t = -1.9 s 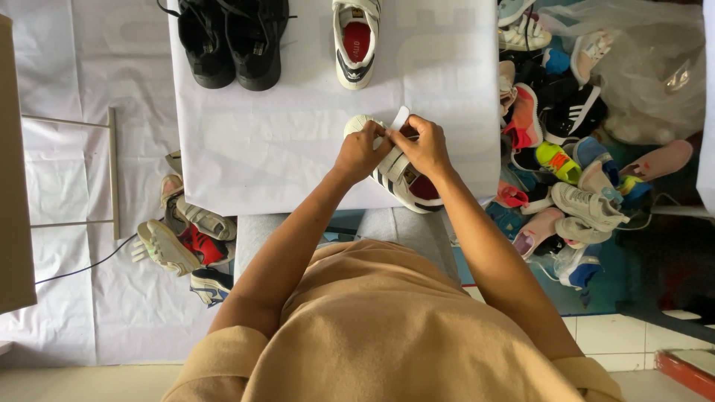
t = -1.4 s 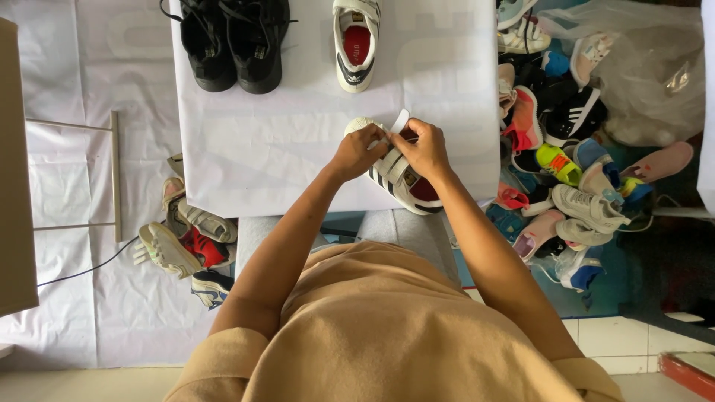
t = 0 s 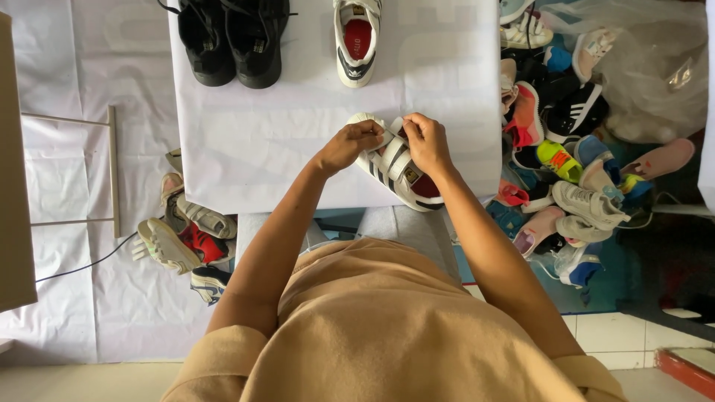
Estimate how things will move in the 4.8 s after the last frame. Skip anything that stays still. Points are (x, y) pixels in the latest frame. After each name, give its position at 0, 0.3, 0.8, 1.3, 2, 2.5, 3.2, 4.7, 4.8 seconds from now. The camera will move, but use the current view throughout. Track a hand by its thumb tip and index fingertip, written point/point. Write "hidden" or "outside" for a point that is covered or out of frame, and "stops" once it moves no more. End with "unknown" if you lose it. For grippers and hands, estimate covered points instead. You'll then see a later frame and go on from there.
right hand: (405, 122)/(399, 128) (402, 122)/(398, 125) (380, 177)/(378, 158) (393, 175)/(389, 151) (408, 130)/(401, 119) (403, 134)/(401, 122) (399, 139)/(403, 117) (405, 138)/(399, 128) (405, 138)/(399, 128)

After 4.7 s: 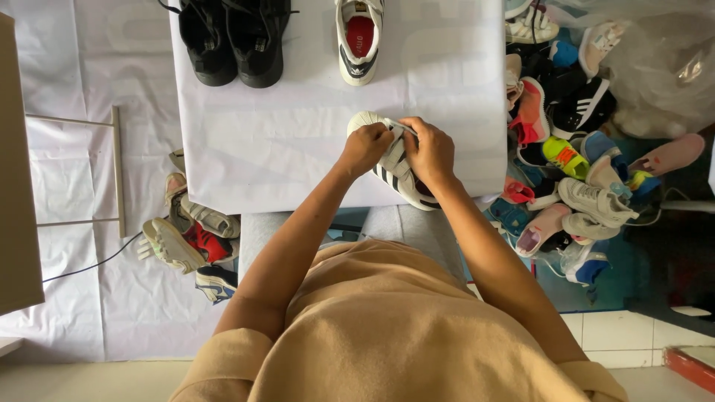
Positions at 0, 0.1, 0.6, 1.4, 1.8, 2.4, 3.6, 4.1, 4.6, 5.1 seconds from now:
black lace-up sneaker: (208, 33) (208, 33) (208, 33) (208, 33) (208, 33) (208, 33) (208, 33) (208, 33) (208, 33) outside
black lace-up sneaker: (258, 33) (258, 33) (258, 33) (258, 33) (258, 33) (258, 33) (258, 33) (258, 33) (258, 33) (249, 5)
left hand: (391, 135)/(390, 143) (391, 135)/(390, 143) (391, 136)/(390, 144) (394, 133)/(390, 143) (393, 135)/(389, 143) (394, 135)/(390, 142) (389, 131)/(383, 134) (381, 117)/(367, 103) (332, 61)/(309, 21) (266, 68)/(250, 47)

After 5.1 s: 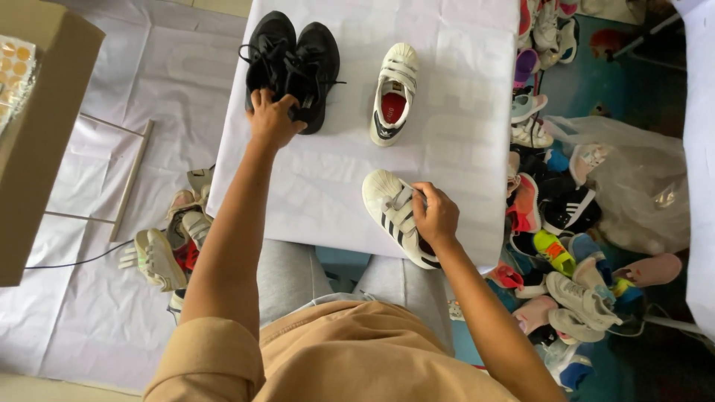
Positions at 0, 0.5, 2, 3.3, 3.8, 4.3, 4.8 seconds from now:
black lace-up sneaker: (269, 64) (233, 101) (241, 107) (248, 107) stops
black lace-up sneaker: (313, 77) (292, 111) (298, 112) (296, 110) stops
left hand: (302, 127)/(294, 109) (279, 160)/(274, 127) (266, 151)/(222, 126) (309, 153)/(287, 136) (298, 147)/(280, 137) (343, 155)/(337, 132) (359, 170)/(363, 151)

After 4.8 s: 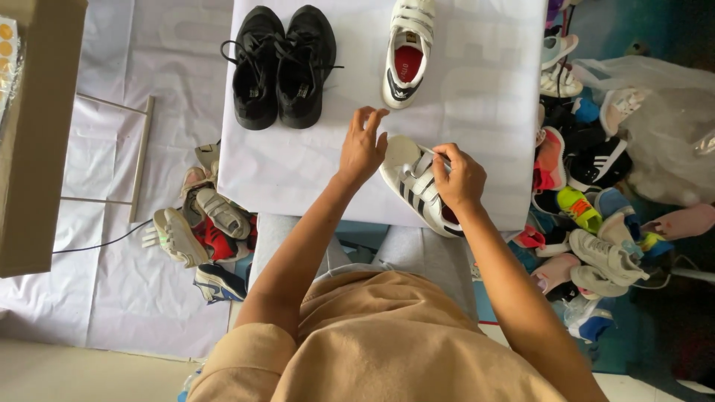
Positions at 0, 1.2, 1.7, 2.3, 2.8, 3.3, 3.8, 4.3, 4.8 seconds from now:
left hand: (382, 134)/(387, 113) (428, 180)/(415, 166) (420, 173)/(412, 164) (417, 174)/(414, 164) (417, 173)/(415, 166) (417, 174)/(415, 165) (413, 172)/(412, 162) (414, 170)/(413, 163) (410, 170)/(423, 141)
right hand: (437, 158)/(436, 154) (434, 144)/(433, 152) (433, 141)/(432, 149) (435, 139)/(434, 148) stops

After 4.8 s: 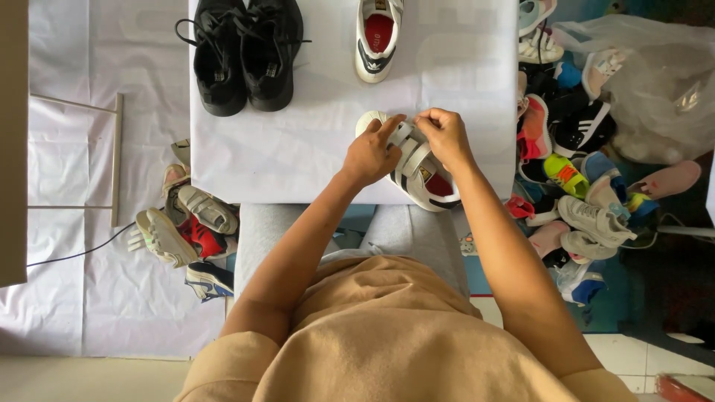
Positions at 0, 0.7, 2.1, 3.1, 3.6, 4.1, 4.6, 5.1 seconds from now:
left hand: (390, 150)/(400, 119) (405, 139)/(403, 122) (396, 146)/(388, 136) (397, 141)/(394, 137) (396, 141)/(394, 137) (389, 132)/(394, 134) stops
right hand: (417, 120)/(413, 124) (415, 122)/(410, 123) (430, 105)/(422, 108) (413, 119)/(410, 127) (412, 114)/(411, 119) (407, 118)/(409, 120) (401, 131)/(396, 122) (402, 129)/(397, 121)

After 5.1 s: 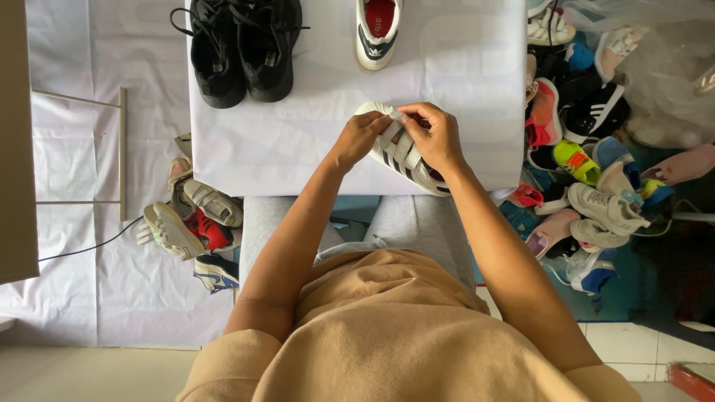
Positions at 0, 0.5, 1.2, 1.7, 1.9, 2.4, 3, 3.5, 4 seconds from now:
left hand: (389, 119)/(394, 126) (388, 120)/(394, 125) (388, 131)/(395, 128) (389, 133)/(393, 128) (395, 132)/(395, 130) (386, 139)/(392, 127) (380, 148)/(393, 116) (390, 154)/(401, 126) (393, 157)/(402, 129)
right hand: (403, 120)/(397, 111) (406, 120)/(400, 113) (406, 124)/(397, 121) (405, 124)/(397, 122) (405, 124)/(397, 121) (406, 125)/(398, 121) (420, 125)/(416, 123) stops

